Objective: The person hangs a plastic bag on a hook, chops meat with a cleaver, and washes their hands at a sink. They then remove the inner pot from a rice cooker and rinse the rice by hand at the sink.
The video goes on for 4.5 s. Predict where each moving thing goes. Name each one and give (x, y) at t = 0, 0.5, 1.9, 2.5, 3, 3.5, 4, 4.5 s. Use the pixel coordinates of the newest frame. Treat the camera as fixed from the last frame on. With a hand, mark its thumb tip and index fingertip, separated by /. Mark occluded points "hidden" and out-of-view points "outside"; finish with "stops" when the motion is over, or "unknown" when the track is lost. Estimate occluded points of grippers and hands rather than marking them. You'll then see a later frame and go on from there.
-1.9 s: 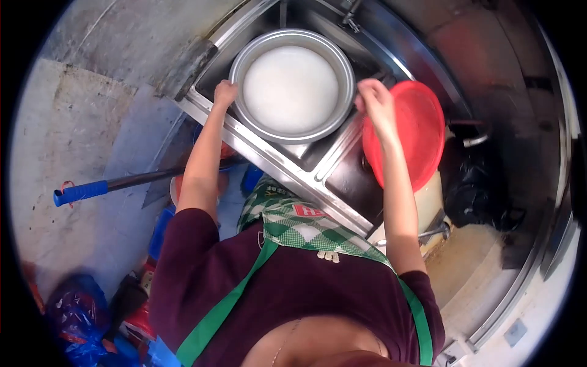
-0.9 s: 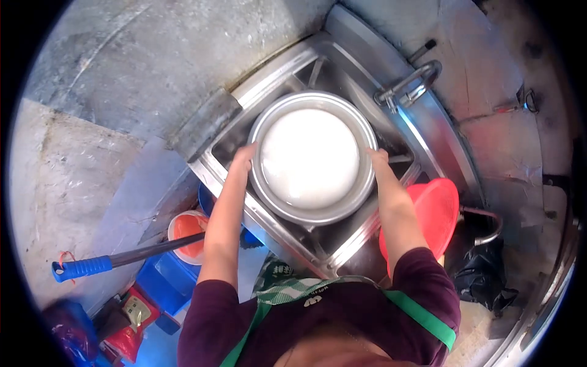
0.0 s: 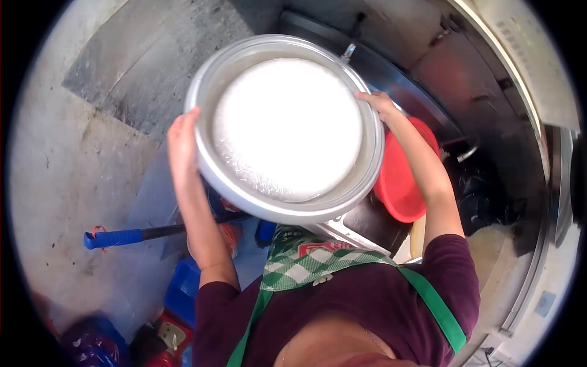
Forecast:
large metal rice cooker inner pot: (285, 130) (354, 227) (441, 262) (450, 258) (457, 256) stops
left hand: (194, 107)/(201, 112) (211, 188)/(240, 176) (419, 197)/(419, 206) (414, 196)/(418, 205) (413, 201)/(418, 208) (410, 202)/(416, 210) (415, 203)/(421, 211) (414, 212)/(418, 217)
right hand: (359, 91)/(365, 97) (426, 172)/(419, 163) (490, 277)/(492, 272) (506, 262)/(511, 257) (516, 251)/(523, 246) (522, 239)/(528, 232) (520, 247)/(524, 243) (514, 249)/(518, 245)

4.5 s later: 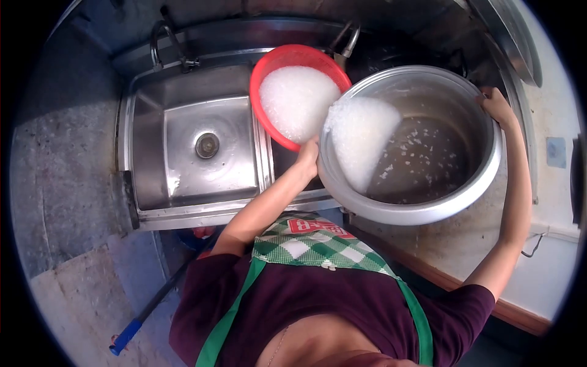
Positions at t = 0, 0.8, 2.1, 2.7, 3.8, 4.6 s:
left hand: (321, 135)/(334, 135) (355, 176)/(359, 171) (358, 131)/(361, 123) (335, 113)/(337, 104) (364, 155)/(367, 147) (360, 157)/(362, 149)
right hand: (479, 98)/(483, 90) (464, 93)/(467, 84) (462, 87)/(462, 80) (462, 86)/(461, 79) (463, 87)/(463, 81) (464, 91)/(464, 84)

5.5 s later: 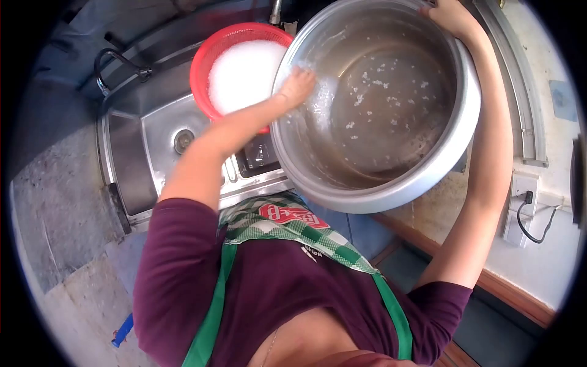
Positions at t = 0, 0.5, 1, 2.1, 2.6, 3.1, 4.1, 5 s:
large metal rice cooker inner pot: (376, 104) (377, 105) (377, 105) (374, 106) (373, 105) (361, 106) (280, 68) (362, 131)
left hand: (305, 87)/(307, 80) (427, 110)/(429, 88) (362, 79)/(354, 68) (331, 130)/(328, 111) (285, 83)/(276, 85) (286, 81)/(288, 79) (277, 74)/(287, 77) (259, 54)/(262, 53)
right hand: (432, 7)/(428, 0) (432, 12)/(429, 3) (433, 13)/(431, 5) (436, 16)/(432, 9) (478, 58)/(466, 50) (477, 66)/(467, 48) (111, 18)/(134, 9) (537, 149)/(519, 121)

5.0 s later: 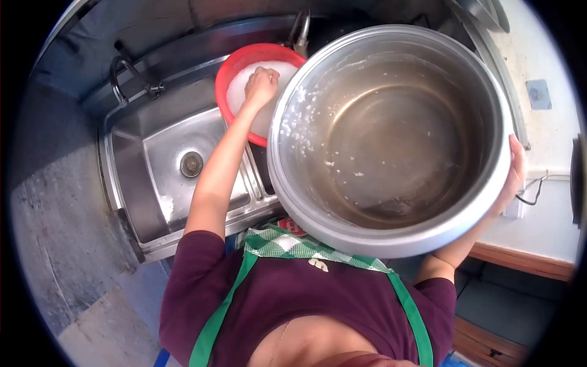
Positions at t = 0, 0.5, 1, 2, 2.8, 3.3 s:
large metal rice cooker inner pot: (391, 141) (385, 140) (394, 160) (330, 191) (298, 211) (304, 208)
round metal lid: (482, 13) (482, 13) (482, 13) (482, 13) outside (459, 230)
left hand: (275, 76)/(276, 75) (270, 71)/(263, 68) (312, 84)/(317, 84) (266, 247)/(272, 208) (182, 284)/(194, 256) (211, 320)/(179, 271)
right hand: (513, 137)/(499, 121) (488, 147)/(478, 132) (452, 175)/(451, 173) (400, 110)/(394, 113) (467, 8)/outside (445, 215)/(442, 216)

